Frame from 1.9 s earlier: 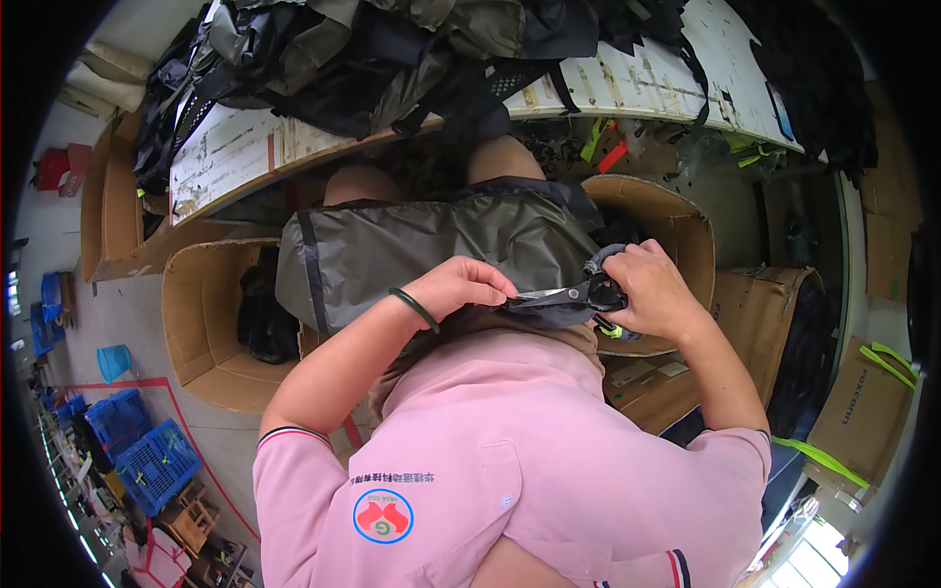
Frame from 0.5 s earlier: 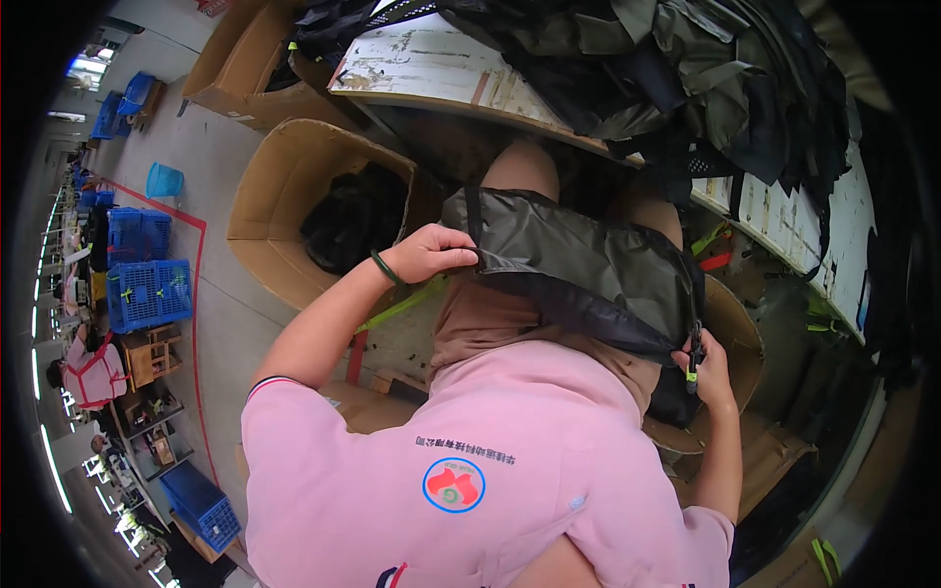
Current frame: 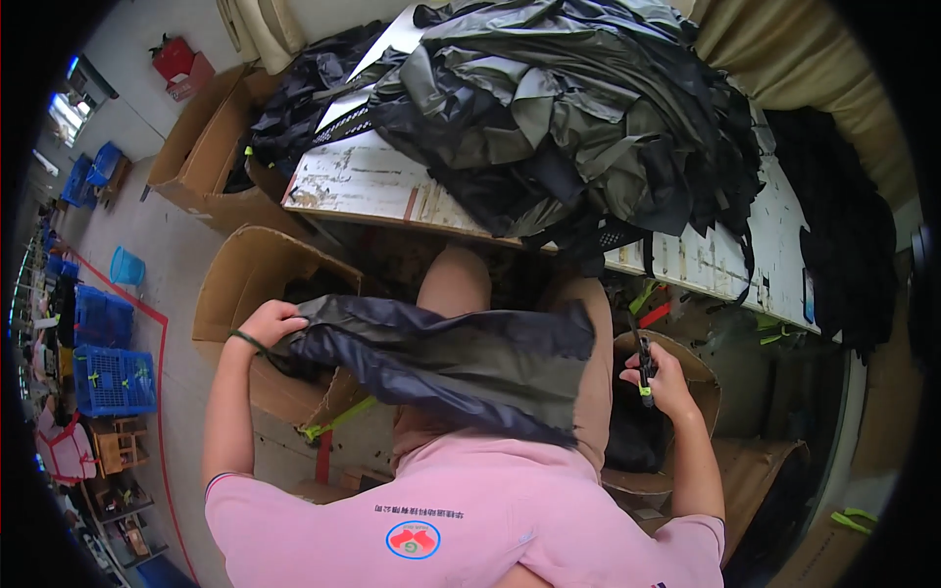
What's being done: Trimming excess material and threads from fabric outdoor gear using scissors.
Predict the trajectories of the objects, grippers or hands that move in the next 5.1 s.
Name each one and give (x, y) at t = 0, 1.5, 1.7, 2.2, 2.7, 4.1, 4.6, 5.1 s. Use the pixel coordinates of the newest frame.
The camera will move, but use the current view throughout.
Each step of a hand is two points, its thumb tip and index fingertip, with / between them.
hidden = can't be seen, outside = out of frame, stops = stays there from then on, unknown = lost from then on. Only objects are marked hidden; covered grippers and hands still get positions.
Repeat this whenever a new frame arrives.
black-handled scissors with neon tag: (644, 357) (701, 391) (670, 387) (610, 348) (544, 332) (598, 343) (608, 367) (672, 317)
olive and black fabric bag: hidden (581, 358) (499, 375) (487, 357) (483, 379) (487, 353) (506, 322) (538, 337)
left hand: (306, 329)/(295, 334) (500, 299)/(500, 290) (421, 310)/(417, 305) (415, 321)/(418, 298) (471, 348)/(480, 330) (460, 304)/(467, 288) (426, 384)/(446, 340) (394, 346)/(402, 336)
right hand: (632, 374)/(638, 361) (675, 407)/(694, 397) (658, 411)/(669, 406) (601, 381)/(625, 353) (556, 374)/(577, 325) (590, 381)/(614, 357) (604, 378)/(614, 365) (658, 343)/(675, 339)

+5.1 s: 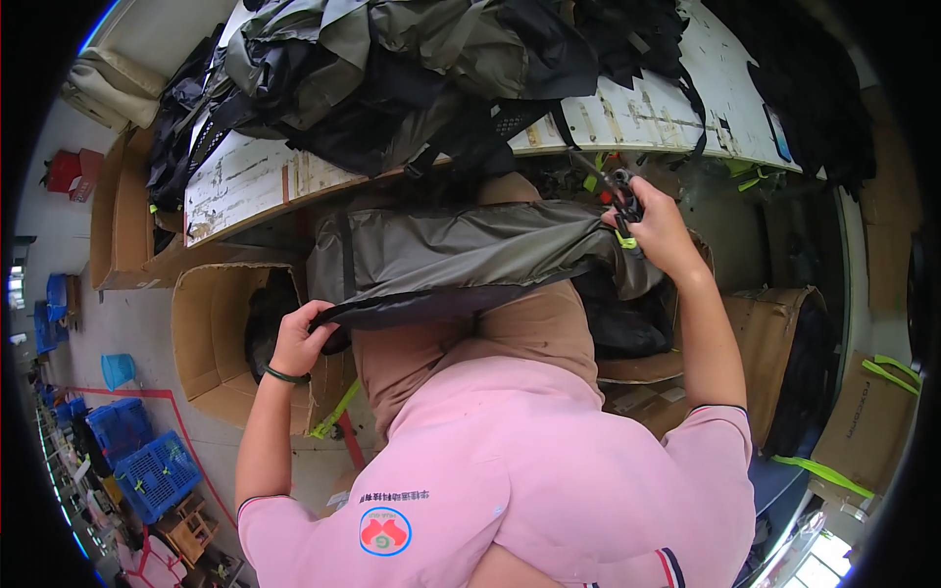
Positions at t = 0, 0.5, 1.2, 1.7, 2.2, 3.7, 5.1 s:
black-handled scissors with neon tag: (615, 188) (551, 282) (581, 256) (563, 270) (595, 305) outside outside
olive and black fabric bag: (463, 262) (460, 266) (434, 272) (430, 274) (450, 273) (261, 350) hidden
left hand: (332, 327)/(335, 315) (337, 327)/(337, 312) (348, 323)/(345, 303) (522, 326)/(521, 299) (537, 326)/(534, 316) (245, 404)/(239, 389) outside
right hand: (608, 222)/(627, 213) (556, 299)/(559, 281) (567, 295)/(575, 279) (552, 314)/(560, 295) (614, 337)/(631, 292) outside outside

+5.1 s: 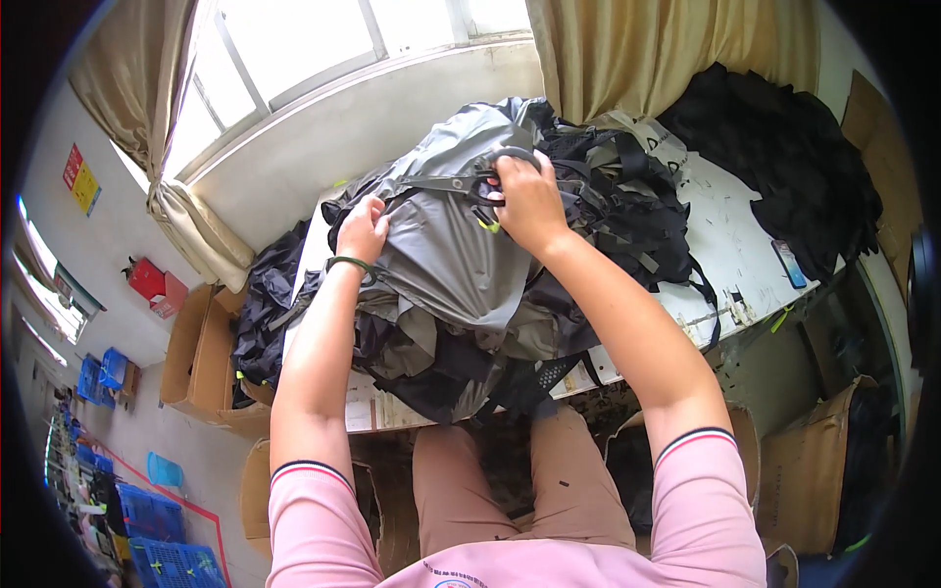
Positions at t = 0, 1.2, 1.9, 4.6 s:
black-handled scissors with neon tag: (478, 184) (703, 526) (647, 455) (618, 486)
olive and black fabric bag: (456, 235) (558, 492) (520, 525) (499, 494)
left hand: (386, 220)/(380, 207) (424, 538)/(424, 529) (408, 520)/(413, 501) (404, 473)/(395, 455)
right hand: (505, 189)/(499, 169) (699, 554)/(700, 540) (628, 476)/(640, 463) (613, 507)/(624, 490)

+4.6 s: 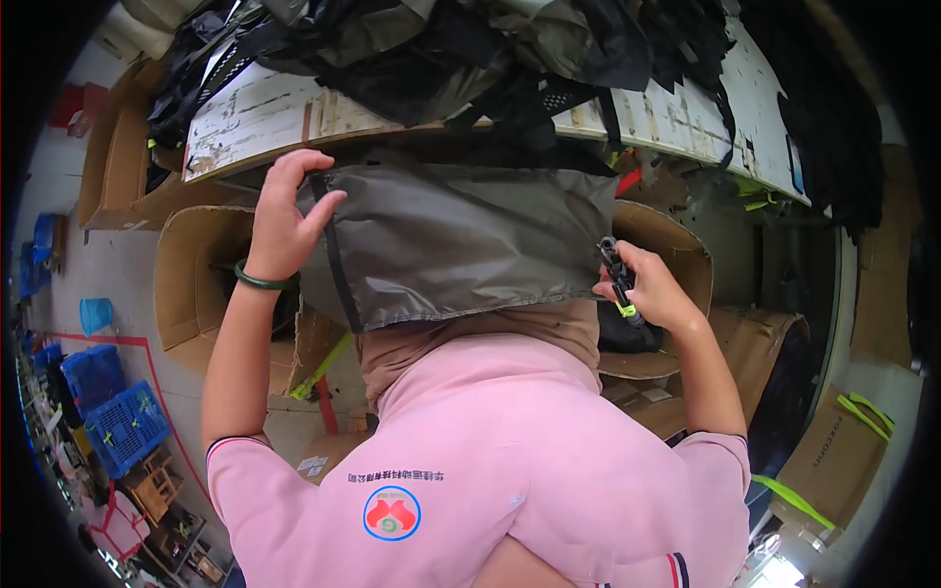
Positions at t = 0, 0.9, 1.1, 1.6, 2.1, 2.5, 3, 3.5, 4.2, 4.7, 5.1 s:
black-handled scissors with neon tag: (612, 265) (602, 272) (612, 219) outside (747, 310) (673, 329) (562, 239) (616, 225) (567, 218) (483, 237) (441, 243)
olive and black fabric bag: (463, 243) (465, 230) (404, 257) (246, 282) stops
olive and black fabric bag: outside outside outside outside (477, 21) (492, 271) (467, 288) (468, 280) (466, 286) (455, 292) (447, 297)
left hand: (339, 200)/(330, 171) (340, 288)/(326, 265) (239, 302)/(233, 293) (210, 229)/(205, 221) (291, 46)/(315, 2) (377, 367)/(381, 338) (379, 260)/(383, 234) (374, 265)/(363, 252) (356, 278)/(343, 264) (360, 275)/(354, 260) (364, 274)/(365, 256)
right hand: (600, 291)/(618, 272) (589, 282)/(603, 270) (593, 234)/(611, 223) outside (710, 328)/(726, 313) (668, 356)/(671, 344) (573, 257)/(578, 241) (601, 238)/(620, 230) (575, 231)/(586, 217) (506, 272)/(522, 223) (465, 275)/(478, 225)

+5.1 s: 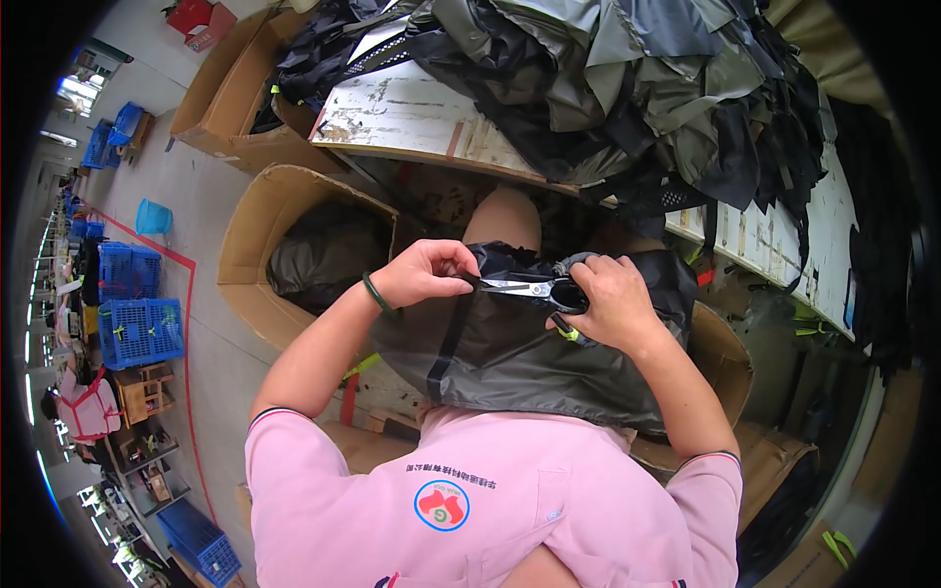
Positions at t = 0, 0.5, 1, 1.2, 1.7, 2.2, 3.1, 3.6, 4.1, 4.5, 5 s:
black-handled scissors with neon tag: (544, 290) (535, 286) (535, 287) (535, 289) (642, 331) (652, 405) (648, 420) (648, 419) (700, 348) (683, 112) (692, 66)
olive and black fabric bag: (529, 338) (530, 339) (530, 339) (530, 341) (527, 335) (558, 337) (574, 325) (576, 326) (538, 334) (330, 276) (331, 254)
olive and black fabric bag: hidden hidden hidden hidden hidden hidden hidden hidden (631, 22) (631, 22) (594, 3)
left hand: (469, 292)/(474, 277) (475, 292)/(485, 273) (477, 296)/(487, 271) (478, 300)/(490, 274) (469, 262)/(482, 236) (520, 366)/(533, 331) (603, 407)/(605, 408) (603, 406)/(606, 407) (441, 330)/(450, 319) (285, 306)/(279, 289) (407, 106)/(404, 92)
right hand: (556, 324)/(581, 285) (545, 321)/(568, 284) (545, 321)/(569, 284) (545, 322)/(568, 286) (620, 351)/(649, 336) (640, 426)/(657, 404) (653, 446)/(679, 427) (647, 448)/(677, 432) (679, 364)/(705, 361) (656, 127)/(691, 125) (670, 70)/(690, 68)

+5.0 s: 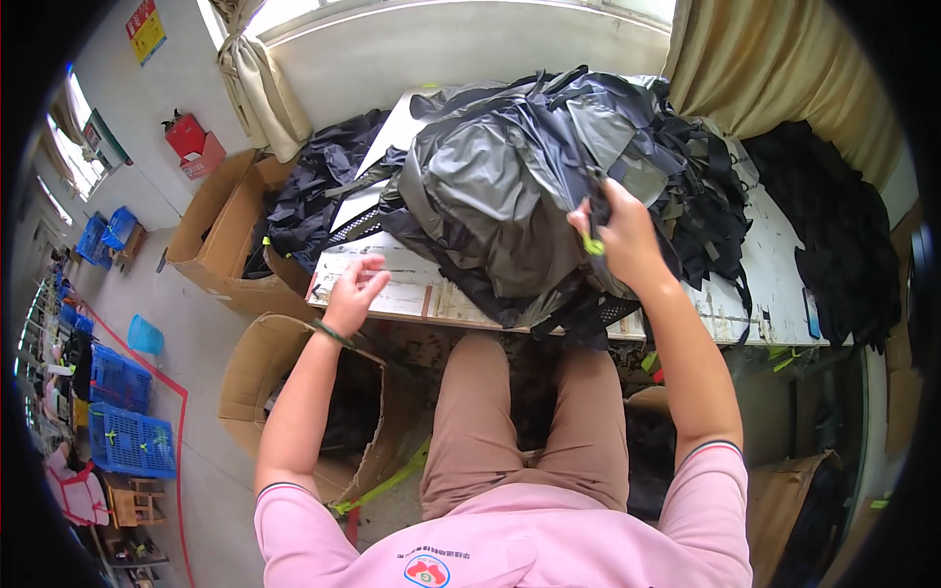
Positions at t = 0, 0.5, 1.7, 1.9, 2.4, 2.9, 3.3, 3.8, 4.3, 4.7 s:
black-handled scissors with neon tag: (594, 210) (745, 444) (686, 429) (677, 418) (554, 413) (511, 417) (556, 409) (628, 428) (663, 403) (644, 408)
olive and black fabric bag: (515, 176) (599, 367) (560, 435) (549, 435) (517, 432) (500, 435) (503, 436) (531, 387) (522, 417) (524, 413)
left hand: (385, 280)/(380, 266) (529, 228)/(510, 185) (434, 438)/(429, 430) (440, 412)/(434, 402) (452, 433)/(448, 419) (464, 439)/(463, 424) (462, 426)/(459, 415) (465, 380)/(462, 342) (396, 392)/(405, 387) (399, 386)/(401, 384)
right hand: (577, 220)/(592, 212) (711, 460)/(731, 449) (691, 439)/(694, 426) (679, 430)/(684, 418) (567, 442)/(589, 412) (527, 446)/(545, 412) (563, 438)/(586, 414) (618, 438)/(632, 421) (639, 418)/(653, 413) (635, 418)/(648, 408)

